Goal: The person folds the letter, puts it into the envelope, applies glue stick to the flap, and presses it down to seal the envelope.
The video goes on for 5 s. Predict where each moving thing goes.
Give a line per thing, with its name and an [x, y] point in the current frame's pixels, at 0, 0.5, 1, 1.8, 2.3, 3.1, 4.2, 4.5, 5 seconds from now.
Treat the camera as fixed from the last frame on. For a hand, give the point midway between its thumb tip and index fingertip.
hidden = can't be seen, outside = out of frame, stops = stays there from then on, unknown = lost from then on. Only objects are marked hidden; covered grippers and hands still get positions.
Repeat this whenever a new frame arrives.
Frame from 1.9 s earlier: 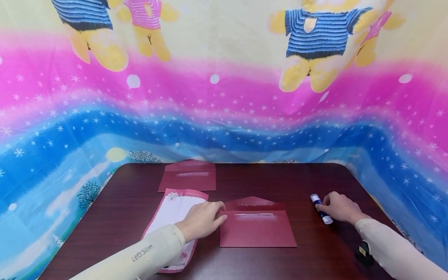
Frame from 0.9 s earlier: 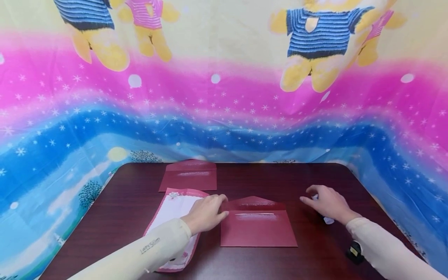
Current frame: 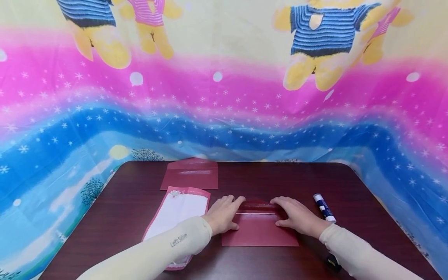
left hand: [245, 216] [246, 225] [267, 229] [259, 232] [239, 233] [236, 234] stops
right hand: [275, 214] [272, 222] [270, 224] [270, 225] [270, 225] [241, 233] [280, 228] stops

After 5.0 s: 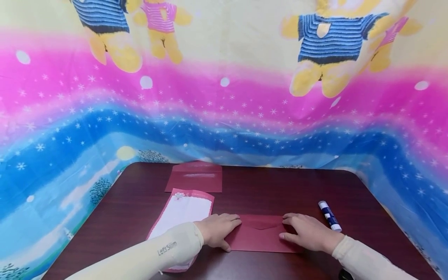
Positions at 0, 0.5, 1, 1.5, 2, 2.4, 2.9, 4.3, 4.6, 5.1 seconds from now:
red envelope: [260, 233] [260, 234] [260, 233] [260, 232] [259, 221] [257, 212] [257, 204] [255, 187] stops
left hand: [239, 238] [244, 238] [245, 254] [243, 257] [243, 242] [242, 234] [243, 224] [243, 200] [242, 198] unknown
right hand: [283, 232] [282, 234] [279, 254] [278, 257] [275, 244] [273, 233] [272, 222] unknown

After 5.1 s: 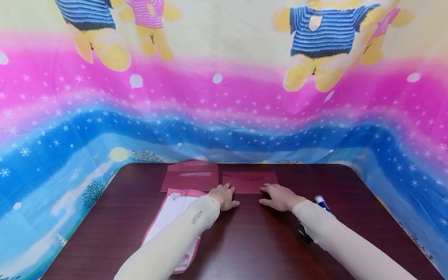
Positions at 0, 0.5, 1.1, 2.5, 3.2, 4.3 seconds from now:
pink-bordered white letter paper: [172, 216] [172, 216] [172, 216] [173, 229] [172, 231] [207, 217]

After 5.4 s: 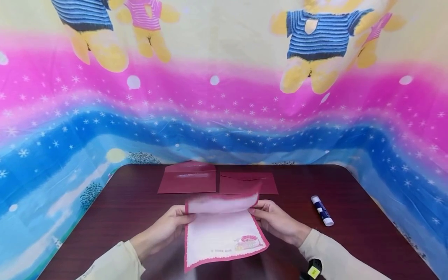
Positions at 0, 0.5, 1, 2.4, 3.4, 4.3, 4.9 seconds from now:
pink-bordered white letter paper: [221, 219] [227, 239] [231, 247] [233, 220] [235, 242] [232, 224] [237, 219]
left hand: [205, 216] [207, 223] [214, 236] [217, 210] [231, 237] [226, 222] [200, 202]
right hand: [246, 211] [247, 210] [238, 214] [245, 207] [237, 214] [239, 218] [244, 212]

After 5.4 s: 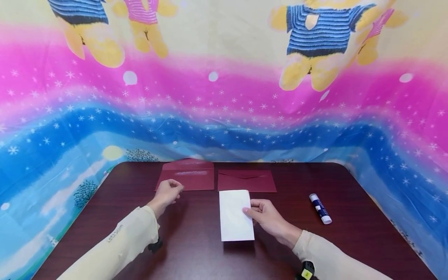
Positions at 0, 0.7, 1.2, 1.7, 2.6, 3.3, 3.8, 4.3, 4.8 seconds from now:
red envelope: [186, 177] [186, 177] [187, 177] [186, 179] [180, 176] [163, 177] [169, 182] [175, 188] [202, 202]
left hand: [184, 188] [166, 182] [163, 187] [162, 190] [156, 180] [145, 176] unknown

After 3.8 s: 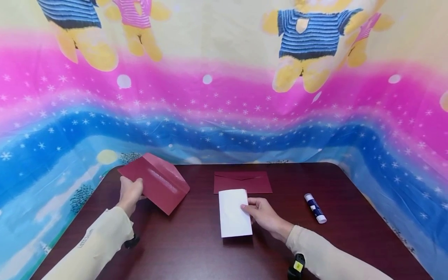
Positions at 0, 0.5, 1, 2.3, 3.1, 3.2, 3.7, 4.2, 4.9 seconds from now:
red envelope: [164, 185] [170, 190] [197, 204] [205, 208] [207, 211] [208, 211] [216, 212] [215, 209] [219, 215]
right hand: [242, 205] [244, 203] [238, 202] [240, 202] [239, 202] [238, 202] [230, 203] [230, 203] [226, 206]

